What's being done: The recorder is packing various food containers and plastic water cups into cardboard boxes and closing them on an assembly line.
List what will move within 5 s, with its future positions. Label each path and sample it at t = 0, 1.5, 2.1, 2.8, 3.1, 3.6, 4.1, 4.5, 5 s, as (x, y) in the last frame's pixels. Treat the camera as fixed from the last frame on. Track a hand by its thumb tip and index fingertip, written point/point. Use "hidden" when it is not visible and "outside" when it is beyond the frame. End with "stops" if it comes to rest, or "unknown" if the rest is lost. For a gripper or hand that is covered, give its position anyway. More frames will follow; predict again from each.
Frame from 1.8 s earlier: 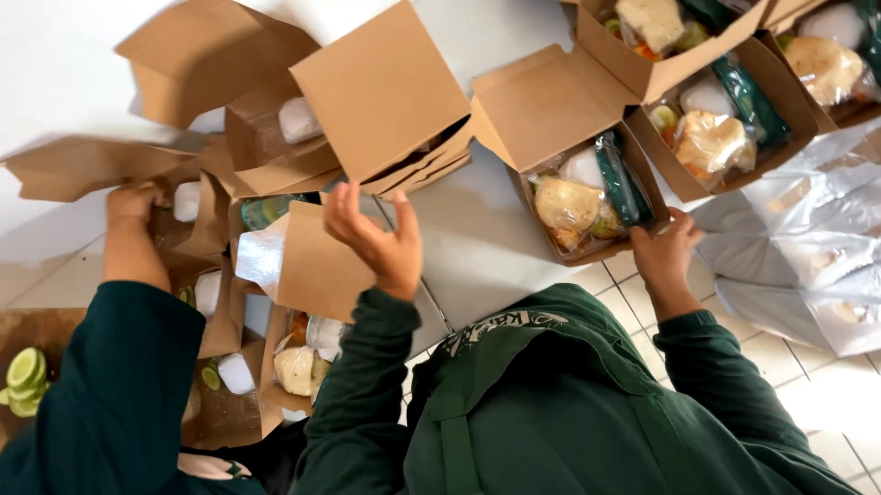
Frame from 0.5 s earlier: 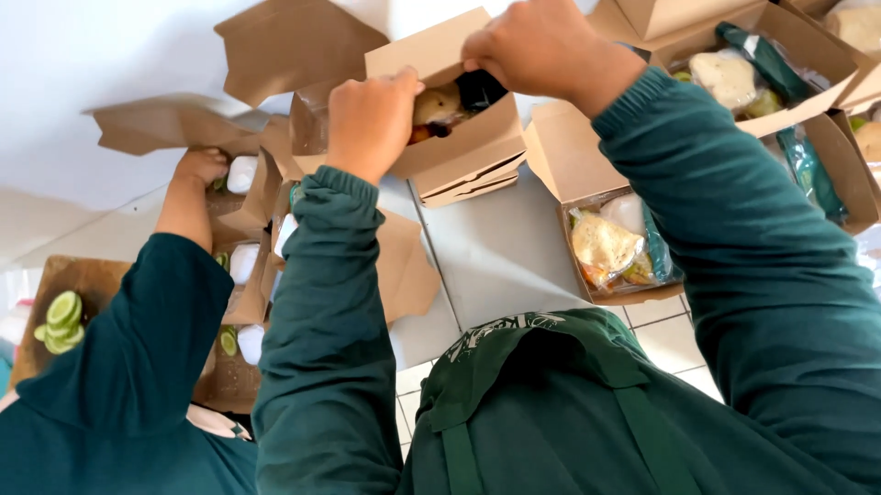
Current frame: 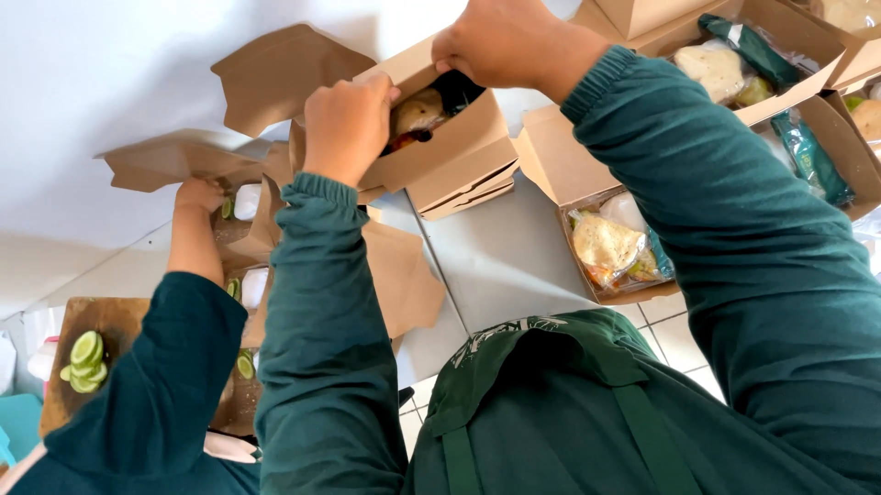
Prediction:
kraft cardboard meal box: (429, 113) (423, 135) (450, 123) hidden hidden hidden hidden hidden hidden
left hand: (394, 86)/(380, 105) (408, 192)/(403, 173) (529, 296)/(530, 275) outside outside outside outside outside outside
right hand: (447, 60)/(446, 58) (527, 184)/(494, 148) (719, 436)/(725, 414) outside outside outside outside outside outside

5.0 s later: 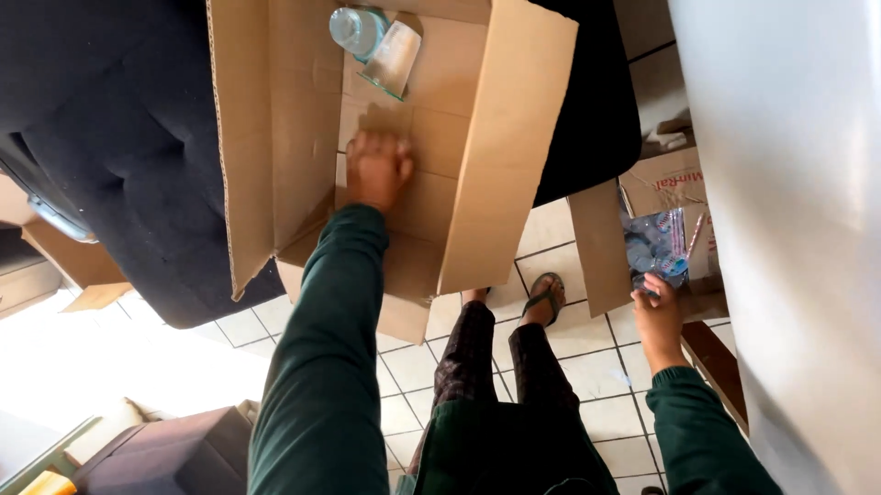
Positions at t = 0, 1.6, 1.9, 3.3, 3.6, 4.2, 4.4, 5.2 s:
green-lidded water cup: (392, 59) hidden (310, 335) hidden outside outside outside outside
green-lidded water cup: (358, 32) hidden (256, 304) hidden outside outside outside outside
blue-lidded water cup: hidden hidden (662, 232) outside outside outside outside outside
right hand: (635, 290)/(645, 275) (629, 193)/(658, 192) (645, 232)/(680, 226) outside outside outside outside outside

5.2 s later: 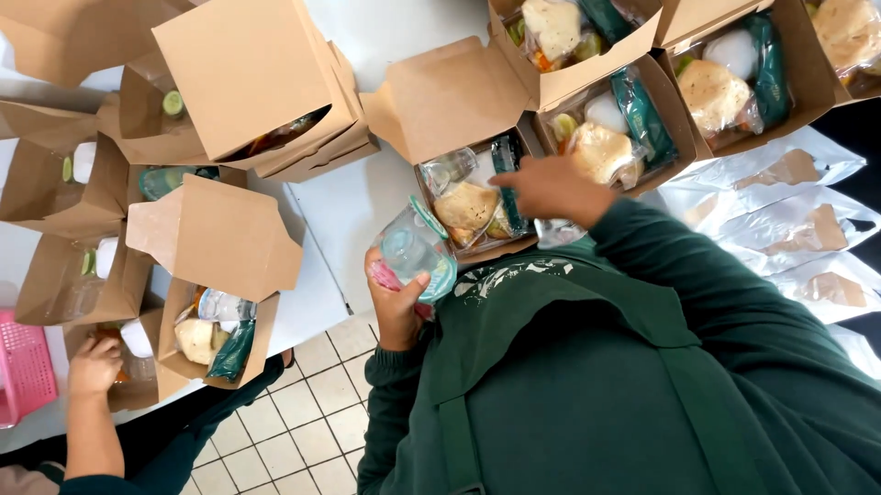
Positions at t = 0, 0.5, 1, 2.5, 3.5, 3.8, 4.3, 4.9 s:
pack of pink straws: (387, 278) (372, 274) (359, 261) (440, 280) (500, 145) (376, 272) (340, 307) (285, 292)
green-lidded water cup: (413, 228) (406, 232) hidden outside (533, 6) stops
green-lidded water cup: (417, 261) (406, 262) (385, 237) (391, 217) (391, 217) (391, 217) (341, 225) (276, 235)
blue-lidded water cup: (557, 230) (612, 206) (568, 223) (592, 124) stops
dark green cutlery packet: (508, 182) (566, 146) (520, 200) stops
left hand: (423, 276)/(392, 240) (411, 276)/(385, 243) (397, 255)/(369, 234) (423, 250)/(417, 246) (469, 135)/(466, 128) (360, 256)/(344, 260) (363, 247)/(334, 229) (339, 247)/(309, 243)
right hand: (528, 196)/(499, 182) (583, 178)/(550, 159) (558, 182)/(540, 173) outside (551, 4)/outside (547, 34)/(536, 20) (520, 180)/(518, 167) (474, 173)/(471, 162)

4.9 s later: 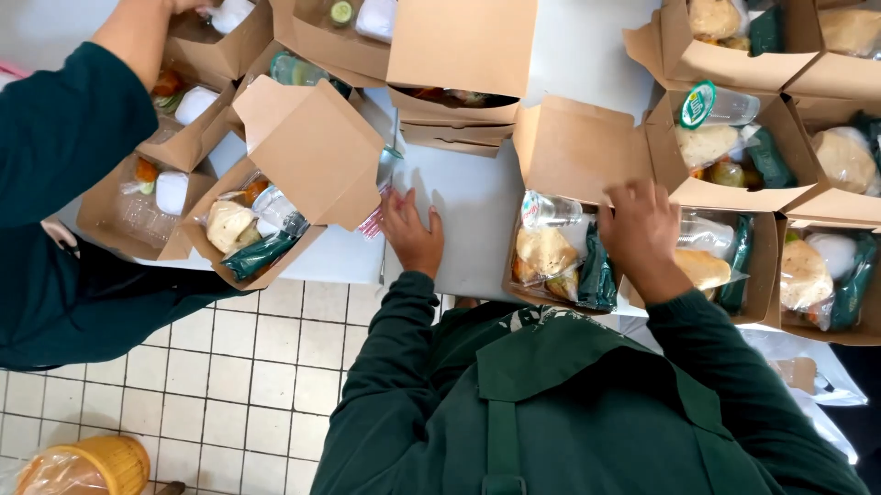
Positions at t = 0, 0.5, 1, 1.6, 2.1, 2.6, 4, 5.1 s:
kraft cardboard meal box: (461, 52) (465, 40) (461, 44) (464, 42) (461, 38) (458, 38) (452, 69) (452, 69)
left hand: (432, 209)/(411, 189) (418, 90)/(416, 66) (411, 96)/(415, 94) (424, 97)/(444, 80) (451, 106)/(463, 90) (431, 108)/(446, 93) (519, 238)/(491, 200) (494, 252)/(488, 236)
right hand: (605, 214)/(608, 203) (483, 87)/(479, 84) (475, 121)/(469, 103) (479, 102)/(481, 107) (481, 101)/(482, 104) (482, 115)/(480, 102) (629, 192)/(632, 188) (667, 232)/(640, 247)

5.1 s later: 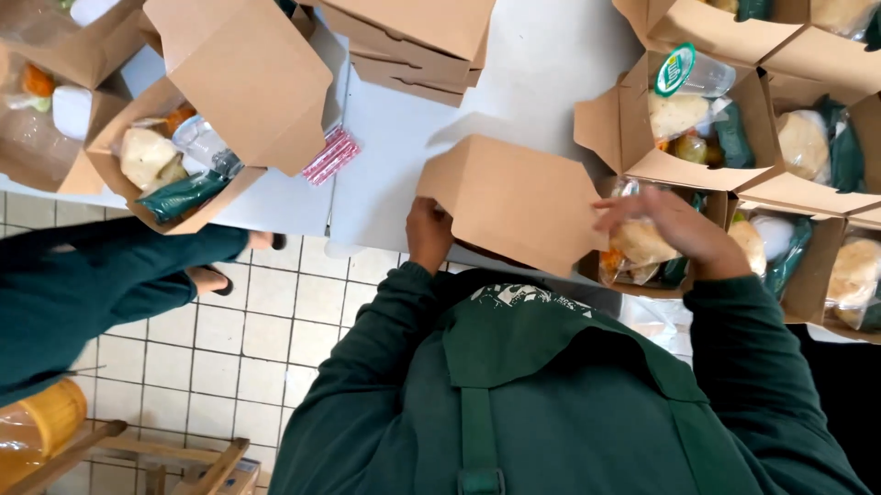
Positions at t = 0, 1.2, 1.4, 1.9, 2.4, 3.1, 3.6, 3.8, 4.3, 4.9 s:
kraft cardboard meal box: (516, 213) (519, 208) (527, 208) (497, 195) (510, 186) (505, 192) (500, 197) (499, 196) (500, 196) (491, 197)
left hand: (451, 208)/(447, 191) (474, 251)/(457, 185) (490, 259)/(481, 190) (475, 247)/(461, 193) (488, 242)/(478, 194) (465, 239)/(477, 203) (484, 237)/(482, 203) (482, 230)/(475, 200) (489, 224)/(484, 194) (643, 18)/(640, 14)
right hand: (627, 203)/(599, 217) (501, 245)/(488, 196) (590, 258)/(591, 204) (556, 247)/(571, 205) (577, 237)/(574, 201) (550, 255)/(552, 224) (574, 236)/(573, 190) (586, 220)/(579, 167) (622, 189)/(610, 127) (714, 80)/(731, 50)

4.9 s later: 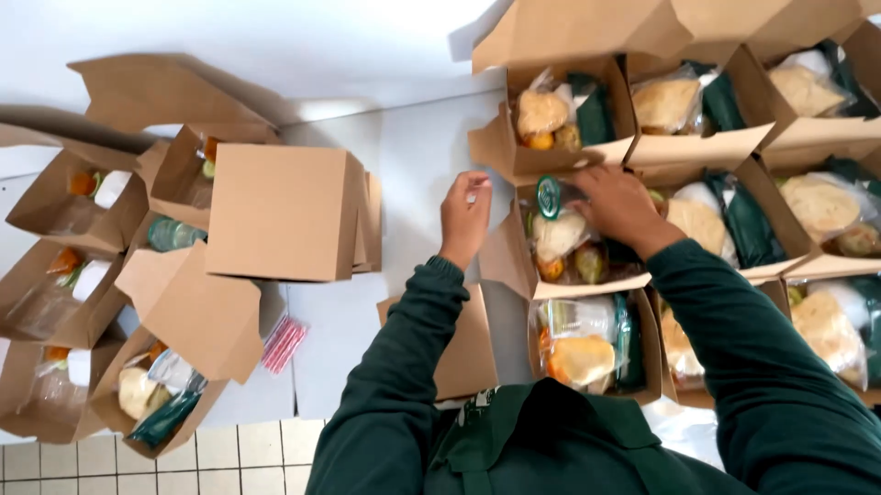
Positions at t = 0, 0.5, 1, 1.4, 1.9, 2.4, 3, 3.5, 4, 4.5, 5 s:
kraft cardboard meal box: (567, 113) (563, 105) (562, 109) (536, 138) (458, 351) (432, 375) (415, 387) (411, 394) (440, 374) (433, 364) (438, 360)
green-lidded water cup: (564, 197) (539, 59) (533, 76) (502, 110) hidden hidden hidden hidden hidden hidden hidden
left hand: (485, 184)/(485, 180) (513, 111)/(509, 104) (506, 124)/(507, 117) (472, 171)/(469, 156) (381, 371)/(384, 347) (386, 373)/(385, 359) (394, 426)/(379, 394) (376, 435)/(367, 409) (414, 441)/(386, 381) (418, 417)/(385, 373) (425, 421)/(391, 380)
right hand: (573, 208)/(575, 182) (549, 64)/(549, 41) (625, 117)/(640, 87) (602, 146)/(609, 138) (513, 367)/(517, 354) (514, 370)/(524, 354) (387, 474)/(338, 432) (386, 471)/(351, 424) (515, 412)/(495, 370) (489, 415)/(496, 365) (517, 401)/(495, 371)

